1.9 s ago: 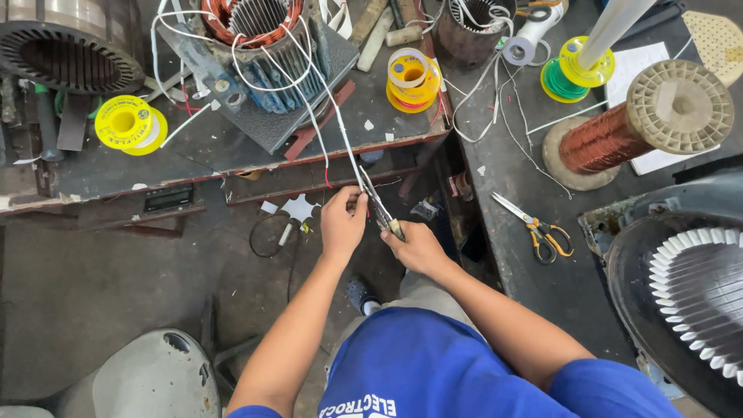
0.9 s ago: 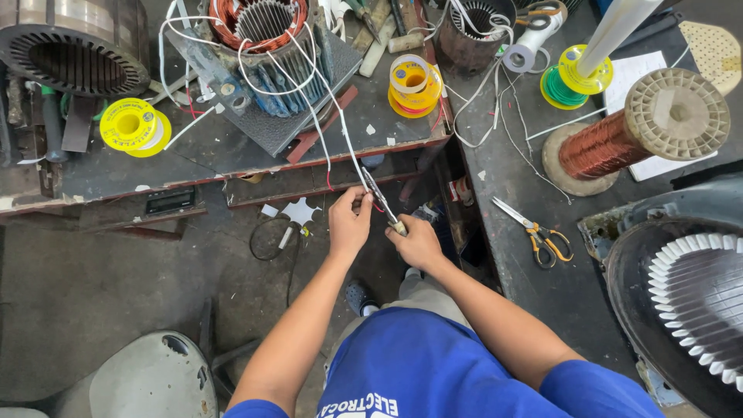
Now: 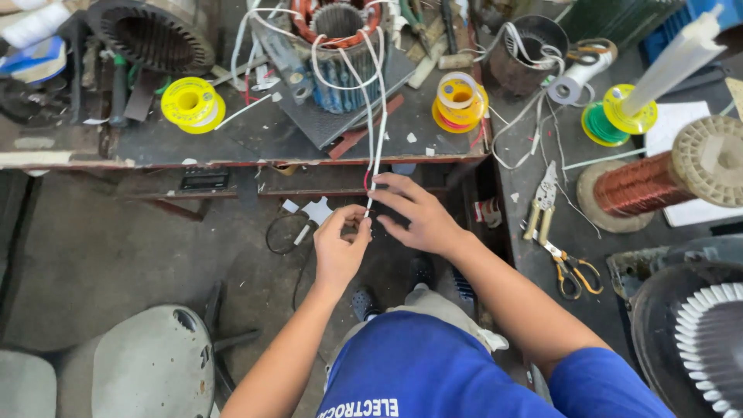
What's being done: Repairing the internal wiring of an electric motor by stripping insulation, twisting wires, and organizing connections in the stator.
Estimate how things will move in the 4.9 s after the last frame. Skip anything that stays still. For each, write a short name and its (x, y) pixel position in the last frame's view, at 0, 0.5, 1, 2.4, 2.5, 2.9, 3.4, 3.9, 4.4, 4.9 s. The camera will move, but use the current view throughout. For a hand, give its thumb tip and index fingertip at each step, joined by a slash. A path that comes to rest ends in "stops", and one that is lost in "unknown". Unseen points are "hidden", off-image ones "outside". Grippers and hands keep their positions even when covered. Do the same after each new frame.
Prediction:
left hand: (366, 221)/(365, 212) (340, 214)/(345, 207) (338, 210)/(344, 203) (335, 194)/(336, 191) (335, 195)/(336, 192) (337, 198)/(337, 197) (336, 211)/(343, 204) (355, 226)/(354, 223) (354, 232)/(363, 229) (356, 234)/(364, 225)
right hand: (378, 215)/(368, 193) (351, 208)/(348, 199) (348, 197)/(346, 196) (338, 188)/(342, 187) (338, 187)/(342, 187) (338, 190)/(342, 191) (362, 201)/(357, 190) (353, 210)/(347, 214) (370, 191)/(361, 186) (364, 193)/(360, 181)

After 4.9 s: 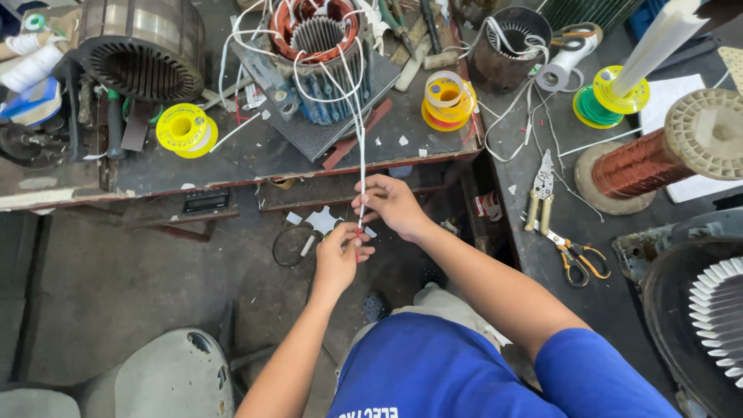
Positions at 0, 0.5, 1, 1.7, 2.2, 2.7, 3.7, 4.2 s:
dark square base plate: (320, 110) (320, 110) (320, 110) (320, 110) (311, 99) (328, 90) stops
long white lead wire with red tip: (362, 134) (380, 119) (369, 107) (384, 107) (384, 107) hidden hidden hidden
white lead wire with red tip: (353, 116) (353, 116) (354, 150) (330, 137) (330, 137) hidden hidden hidden
left hand: (356, 239)/(363, 229) (338, 247)/(337, 240) (359, 139)/(356, 126) (256, 115)/(255, 102) (247, 64)/(249, 44) (284, 12)/outside (226, 64)/(234, 49) (245, 144)/(268, 146)
right hand: (360, 198)/(355, 186) (409, 194)/(408, 179) (374, 131)/(374, 104) (387, 87)/(390, 61) (375, 51)/(378, 46) (366, 9)/outside (328, 133)/(330, 119) (308, 119)/(301, 117)

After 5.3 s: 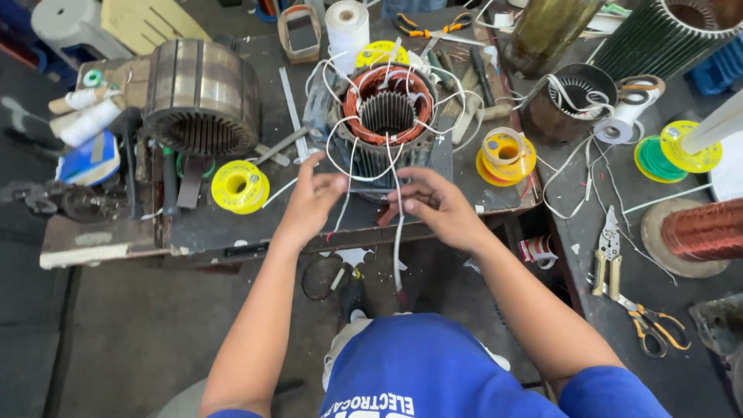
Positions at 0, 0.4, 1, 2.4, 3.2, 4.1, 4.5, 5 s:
blue motor stator with copper windings and white leads: (387, 121) (387, 121) (387, 121) (387, 121) (382, 120) (374, 133) (381, 119) (381, 127)
left hand: (341, 181)/(321, 154) (331, 170)/(319, 131) (328, 171)/(334, 144) (330, 135)/(325, 100) (372, 141)/(372, 130) (359, 148)/(371, 136) (385, 124)/(386, 113) (493, 108)/(488, 103)
right hand: (406, 205)/(397, 170) (377, 207)/(367, 198) (379, 191)/(372, 181) (417, 152)/(409, 141) (533, 183)/(530, 174) (461, 141)/(456, 132) (487, 157)/(487, 140) (466, 138)/(464, 125)

